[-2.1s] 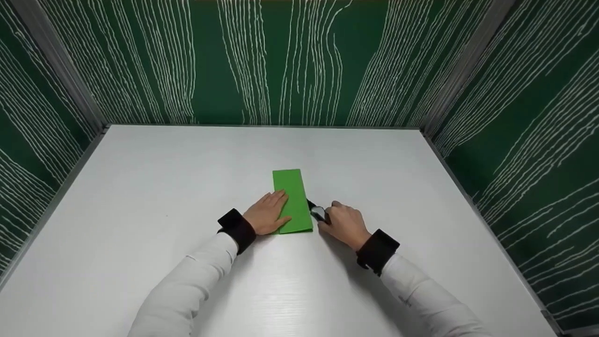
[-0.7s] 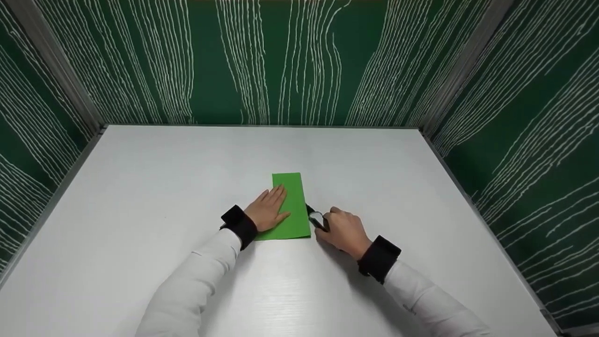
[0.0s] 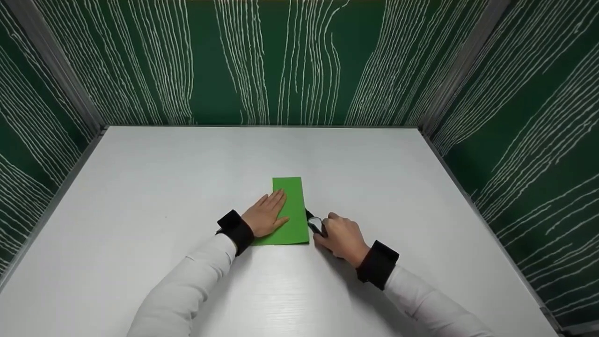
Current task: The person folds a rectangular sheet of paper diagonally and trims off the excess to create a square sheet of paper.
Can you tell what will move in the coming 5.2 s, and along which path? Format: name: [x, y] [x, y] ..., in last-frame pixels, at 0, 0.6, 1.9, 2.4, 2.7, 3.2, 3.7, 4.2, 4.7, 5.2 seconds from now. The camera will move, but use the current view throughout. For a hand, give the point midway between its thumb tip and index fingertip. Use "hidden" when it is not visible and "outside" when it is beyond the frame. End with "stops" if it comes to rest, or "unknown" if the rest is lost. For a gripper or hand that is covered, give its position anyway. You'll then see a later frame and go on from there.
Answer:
black and silver utility knife: [317, 226] [317, 217] [314, 194] [313, 190] [315, 190] [343, 199] [380, 203] [387, 205] stops
right hand: [335, 235] [334, 226] [331, 202] [330, 196] [331, 197] [356, 203] [391, 207] [397, 209] [397, 208] [388, 191]

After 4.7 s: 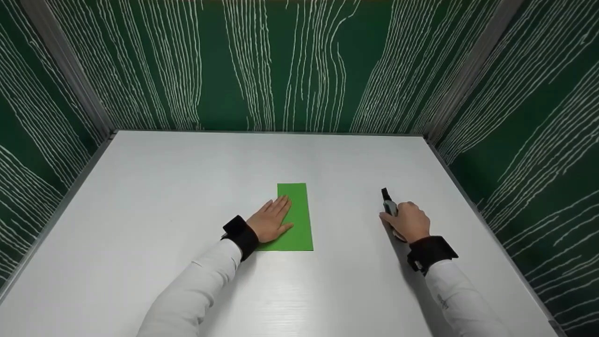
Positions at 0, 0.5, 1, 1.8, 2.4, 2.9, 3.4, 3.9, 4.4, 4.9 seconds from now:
narrow green paper strip: [294, 216] [294, 216] [294, 216] [294, 216] [294, 216] [294, 216] [299, 216] [305, 215] [324, 216] [343, 216]
right hand: [401, 217] [392, 199] [337, 209] [300, 223] unknown

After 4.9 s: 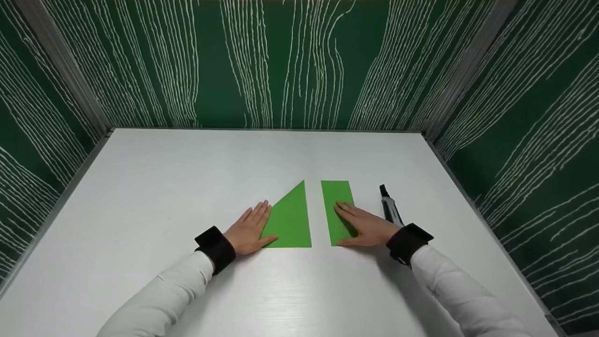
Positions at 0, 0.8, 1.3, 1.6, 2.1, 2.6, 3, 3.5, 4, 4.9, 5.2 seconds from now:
large green paper sheet: [283, 218] [283, 218] [283, 218] [283, 218] [282, 216] [282, 213] [277, 204] [279, 198] [276, 203] [277, 212] [279, 212]
right hand: [348, 222] [328, 216] [316, 212] [315, 208] [315, 196] [301, 205] [296, 197] [301, 189] [303, 195] [317, 202] [323, 199]

